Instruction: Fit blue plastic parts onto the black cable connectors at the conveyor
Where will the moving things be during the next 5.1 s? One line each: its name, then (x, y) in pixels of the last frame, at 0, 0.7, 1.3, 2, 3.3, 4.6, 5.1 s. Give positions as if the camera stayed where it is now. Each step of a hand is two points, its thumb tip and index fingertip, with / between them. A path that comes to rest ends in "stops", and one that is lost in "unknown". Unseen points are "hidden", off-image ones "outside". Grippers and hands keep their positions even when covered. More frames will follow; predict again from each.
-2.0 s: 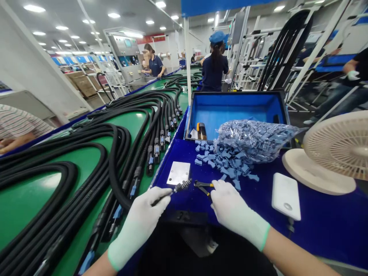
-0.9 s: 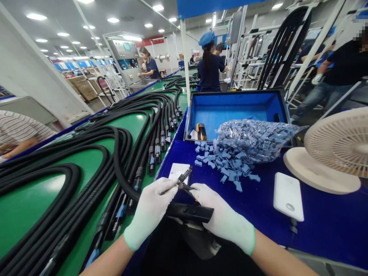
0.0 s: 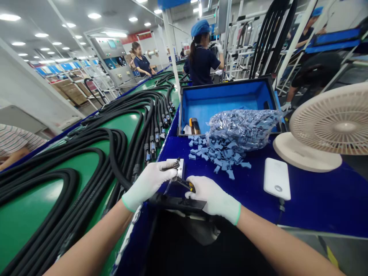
yellow and black pliers: (186, 185) (194, 174) (204, 186) stops
black cable with connector: (127, 185) (128, 182) (139, 188) (128, 212) (116, 144) (139, 133) (100, 198)
small blue plastic part: hidden hidden hidden hidden hidden (160, 162) (93, 236)
left hand: (179, 171)/(183, 164) (171, 160)/(179, 162) (188, 189)/(197, 185) (186, 199)/(193, 186) (148, 157)/(148, 155) (157, 148)/(158, 148) (91, 214)/(89, 209)
right hand: (190, 194)/(191, 192) (199, 197)/(197, 185) (195, 198)/(190, 180) (194, 208)/(189, 183) (220, 169)/(218, 173) (160, 169)/(167, 170) (165, 170)/(164, 171)

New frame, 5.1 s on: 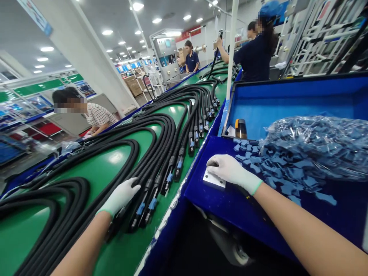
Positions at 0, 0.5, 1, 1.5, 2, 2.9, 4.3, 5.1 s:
yellow and black pliers: (253, 203) (253, 203) (253, 203) (253, 188) (240, 195) (234, 199) (287, 204) (287, 204)
black cable with connector: hidden hidden (158, 177) (178, 183) (183, 169) (185, 176) (183, 193) (177, 192)
right hand: (211, 168)/(209, 168) (181, 212)/(174, 202) (216, 220)/(223, 240) (264, 205)/(265, 204) (243, 219)/(231, 206) (240, 207)/(233, 203) (255, 224)/(250, 199) (260, 235)/(256, 212)

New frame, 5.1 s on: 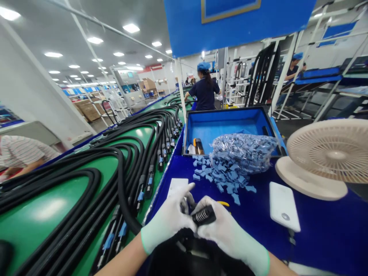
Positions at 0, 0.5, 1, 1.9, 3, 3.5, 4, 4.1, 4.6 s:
yellow and black pliers: (221, 204) (221, 204) (221, 204) (221, 204) (221, 204) (221, 204) (221, 204) (203, 208) (204, 200)
black cable with connector: (133, 222) (132, 205) (137, 153) (157, 149) outside hidden hidden hidden hidden
black cable with connector: hidden hidden hidden hidden (38, 268) (75, 212) (131, 227) (133, 227) (135, 201)
small blue plastic part: hidden hidden hidden (170, 184) outside hidden hidden hidden hidden
left hand: (200, 230)/(198, 193) (173, 208)/(177, 207) (164, 169)/(162, 166) (171, 168)/(170, 165) (65, 258)/(66, 247) (84, 221)/(95, 213) (166, 239)/(174, 236) (168, 228)/(176, 222) (173, 194)/(174, 189)
right hand: (203, 235)/(200, 217) (193, 240)/(192, 222) (238, 198)/(240, 198) (171, 187)/(175, 188) (167, 199)/(164, 200) (134, 273)/(130, 252) (198, 240)/(194, 233) (212, 222)/(206, 206) (213, 212)/(208, 212)

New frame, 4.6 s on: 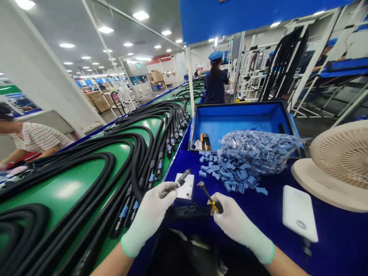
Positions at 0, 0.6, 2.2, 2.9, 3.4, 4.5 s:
yellow and black pliers: (211, 200) (198, 198) (215, 200) (214, 206) stops
black cable with connector: (139, 195) (145, 190) (149, 187) (150, 207) (145, 202) hidden
left hand: (178, 192)/(179, 186) (181, 193)/(186, 187) (195, 191)/(196, 175) (201, 212)/(207, 216) (199, 218)/(201, 194) unknown
right hand: (219, 214)/(214, 212) (193, 220)/(183, 205) (212, 223)/(209, 199) (209, 228)/(202, 193) (208, 226)/(201, 200) (189, 181)/(185, 178)

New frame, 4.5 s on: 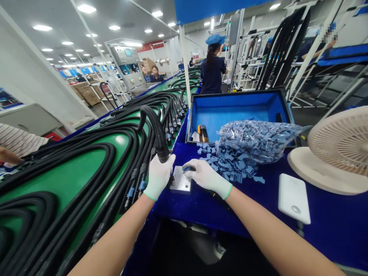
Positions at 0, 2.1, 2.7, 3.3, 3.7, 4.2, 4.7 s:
yellow and black pliers: (212, 192) (212, 192) (212, 192) (200, 198) (198, 199) (196, 197) (195, 191)
black cable with connector: hidden (44, 203) (127, 216) (135, 193) (138, 193) (140, 191) (143, 187)
right hand: (188, 173)/(184, 170) (118, 268)/(120, 221) (206, 221)/(205, 213) (205, 214)/(197, 209) (199, 218)/(187, 203) (209, 206)/(200, 206) (201, 199)/(199, 196)

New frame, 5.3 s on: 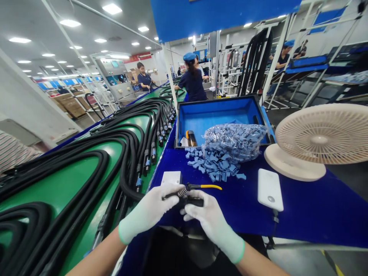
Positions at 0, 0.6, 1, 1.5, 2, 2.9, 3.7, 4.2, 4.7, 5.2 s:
yellow and black pliers: (202, 187) (202, 187) (202, 187) (202, 187) (202, 187) (202, 187) (202, 187) (202, 187) (196, 192) (171, 196)
black cable with connector: (133, 195) (131, 204) (134, 185) (129, 141) (143, 145) (78, 203) (109, 208) stops
black cable with connector: hidden hidden hidden hidden hidden hidden hidden (96, 211) (121, 215) (120, 203)
small blue plastic part: hidden hidden hidden hidden (182, 176) (73, 243) (99, 231) stops
left hand: (179, 195)/(187, 186) (183, 203)/(186, 174) (166, 198)/(171, 198) (155, 161)/(154, 158) (159, 162)/(159, 160) (94, 207)/(91, 197) unknown
right hand: (186, 212)/(185, 198) (194, 216)/(186, 183) (183, 218)/(180, 195) (197, 175)/(200, 171) (188, 178)/(184, 178) (163, 183)/(163, 182) (134, 223)/(130, 214) (161, 243)/(160, 247) (207, 201)/(207, 201) (180, 218)/(164, 216)

